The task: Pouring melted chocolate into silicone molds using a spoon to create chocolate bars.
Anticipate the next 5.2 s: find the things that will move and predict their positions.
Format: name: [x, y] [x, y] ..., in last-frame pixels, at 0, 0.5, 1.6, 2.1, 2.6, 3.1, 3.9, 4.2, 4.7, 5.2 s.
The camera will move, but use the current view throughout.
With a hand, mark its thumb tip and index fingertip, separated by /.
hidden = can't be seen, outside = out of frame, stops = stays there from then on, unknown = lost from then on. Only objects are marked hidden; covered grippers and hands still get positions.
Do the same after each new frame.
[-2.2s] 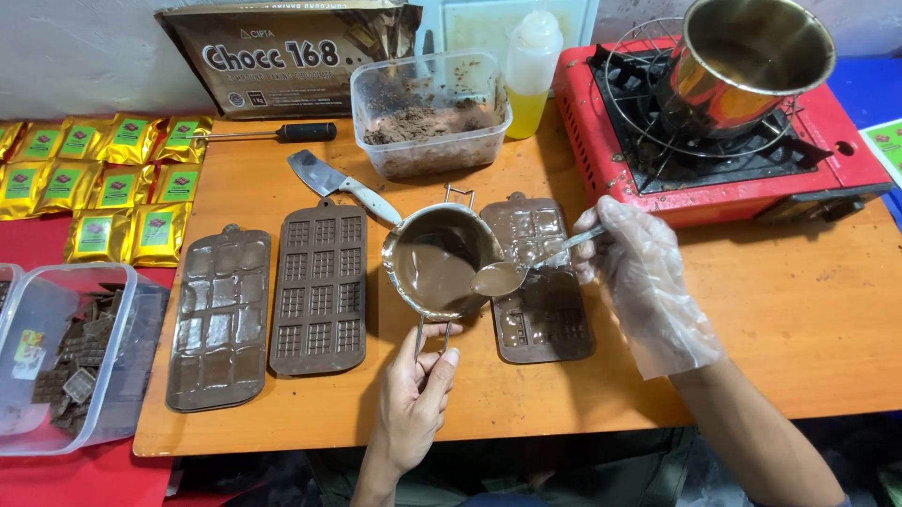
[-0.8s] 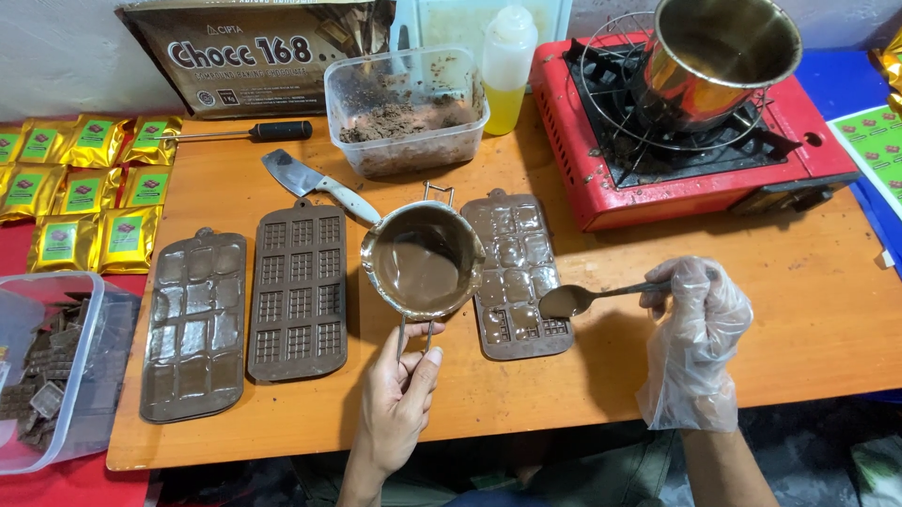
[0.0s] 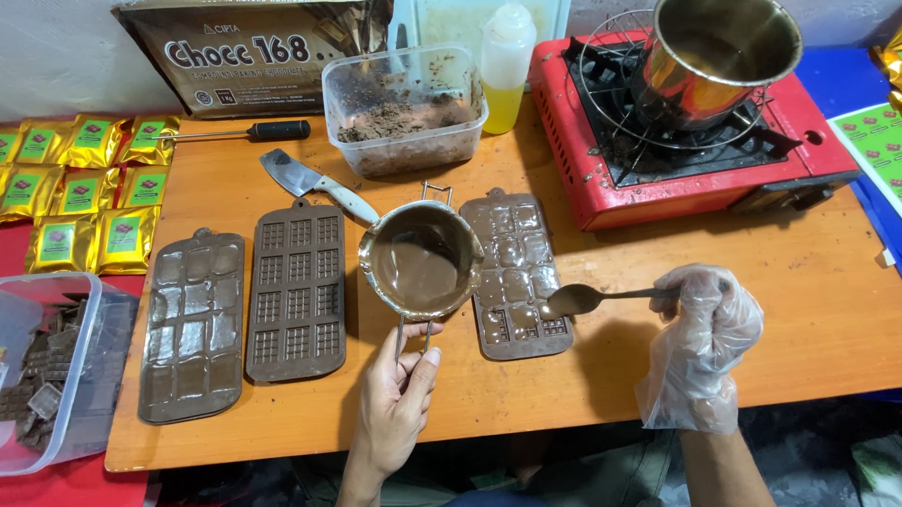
metal spoon: [615, 294] [616, 294] [617, 295] [612, 297] [609, 262] [473, 264] [523, 257] [545, 262] stops
right hand: [709, 273]/[663, 288] [712, 273]/[663, 289] [716, 280]/[666, 294] [717, 282]/[665, 299] [711, 220]/[682, 243] [515, 220]/[499, 247] [580, 183]/[572, 212] [584, 185]/[571, 224] [578, 194]/[563, 231] [576, 197]/[563, 239]

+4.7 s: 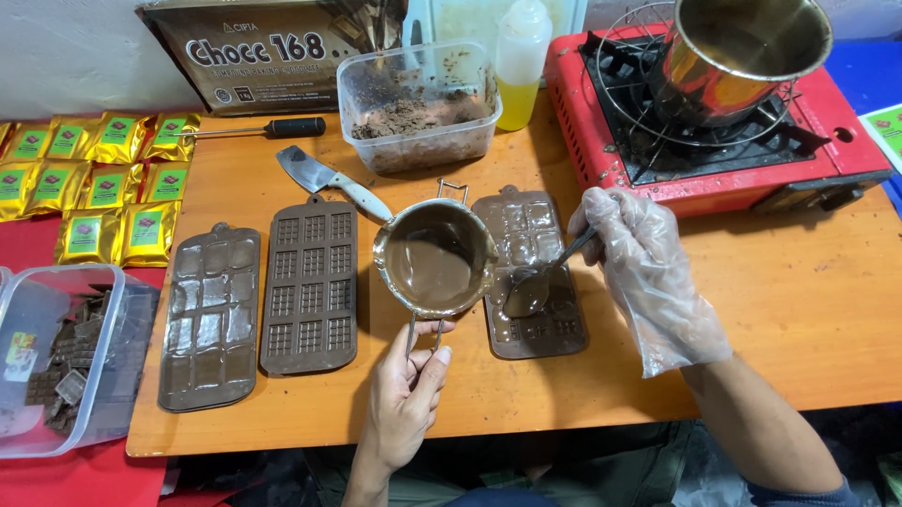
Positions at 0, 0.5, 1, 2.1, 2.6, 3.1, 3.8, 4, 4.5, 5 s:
metal spoon: [557, 262] [558, 266] [556, 278] [551, 292] [552, 283] [554, 271] [552, 269] [554, 269] [561, 266] [563, 265]
right hand: [591, 193]/[575, 229] [588, 196]/[574, 237] [584, 210]/[569, 256] [577, 237]/[572, 283] [582, 229]/[564, 268] [595, 218]/[569, 252] [591, 220]/[569, 255] [597, 216]/[576, 252] [602, 210]/[582, 249] [605, 206]/[583, 244]

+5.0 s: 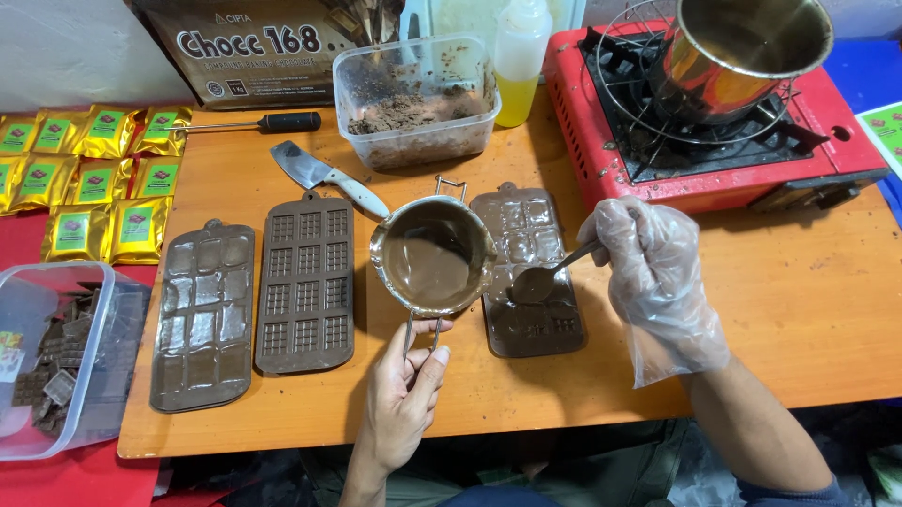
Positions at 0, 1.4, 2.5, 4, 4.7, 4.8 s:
metal spoon: [565, 263] [500, 247] [500, 269] [546, 242] [592, 288] [592, 288]
right hand: [609, 204]/[585, 242] [548, 253]/[524, 247] [549, 253]/[529, 266] [614, 173]/[598, 203] [665, 225]/[640, 251] [661, 232]/[637, 258]

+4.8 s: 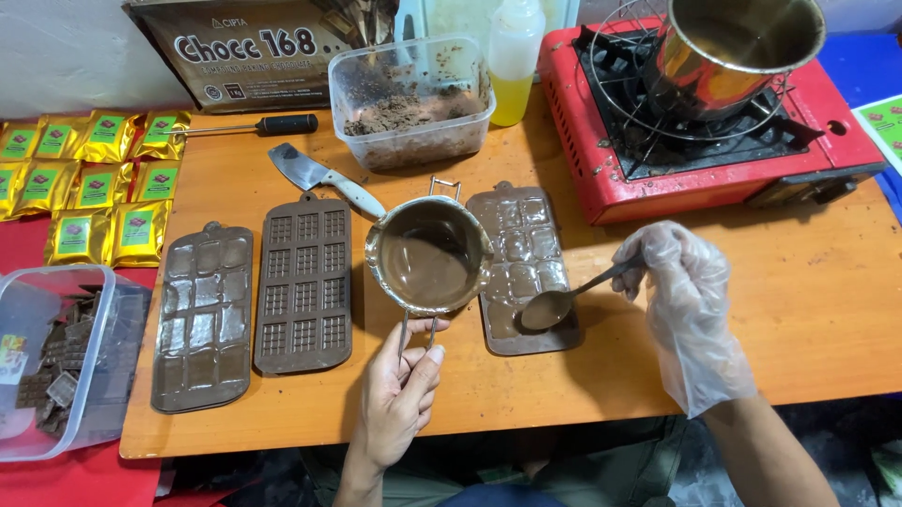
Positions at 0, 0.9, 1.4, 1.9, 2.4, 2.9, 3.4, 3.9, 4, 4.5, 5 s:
metal spoon: [585, 286] [589, 289] [589, 293] [590, 296] [588, 290] [588, 288] [589, 283] [582, 293] stops
right hand: [652, 230]/[629, 255] [650, 236]/[619, 267] [649, 243]/[617, 280] [655, 249]/[623, 283] [658, 249]/[621, 278] [659, 250]/[622, 275] [664, 250]/[625, 277] [650, 263]/[614, 286] [645, 263]/[611, 291] [647, 277]/[611, 298] [648, 264]/[612, 294]

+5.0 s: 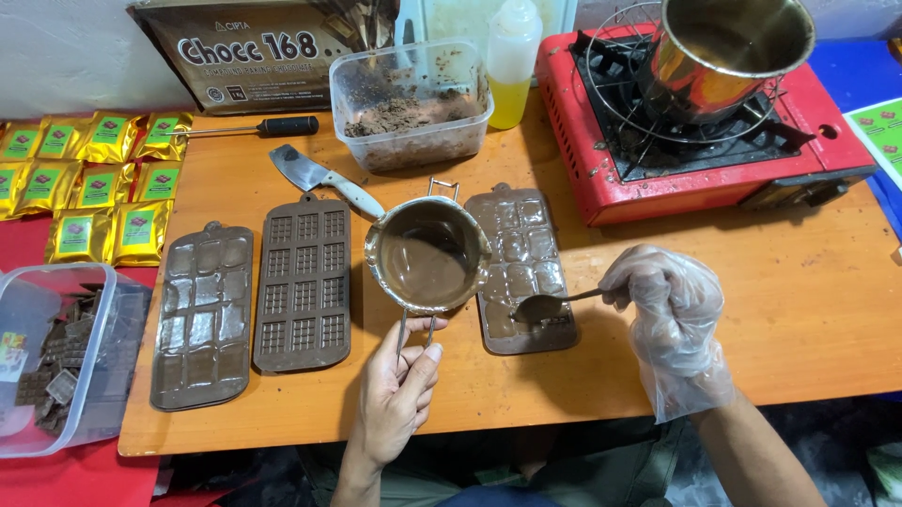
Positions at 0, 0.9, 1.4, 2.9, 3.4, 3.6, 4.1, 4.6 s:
metal spoon: [576, 297] [581, 278] [555, 283] [559, 287] [564, 287] [579, 268] [599, 257] [516, 258]
right hand: [642, 263]/[607, 292] [662, 244]/[622, 275] [616, 253]/[586, 277] [625, 261]/[594, 289] [637, 263]/[602, 284] [673, 240]/[621, 264] [700, 227]/[659, 246] [588, 248]/[567, 243]

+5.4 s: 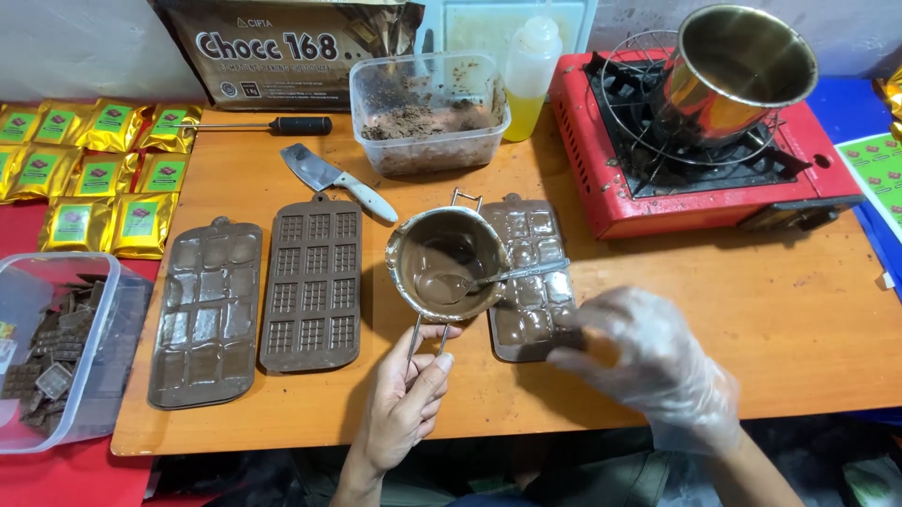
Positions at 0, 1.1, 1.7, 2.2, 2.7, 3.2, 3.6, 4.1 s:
metal spoon: [499, 277] [479, 268] stops
right hand: [550, 353]/[573, 317] [569, 342]/[543, 340] [565, 321]/[547, 324] [569, 322]/[545, 326] [567, 332]/[546, 329] [559, 325]/[542, 321] [560, 329]/[539, 328] [555, 336]/[542, 336]

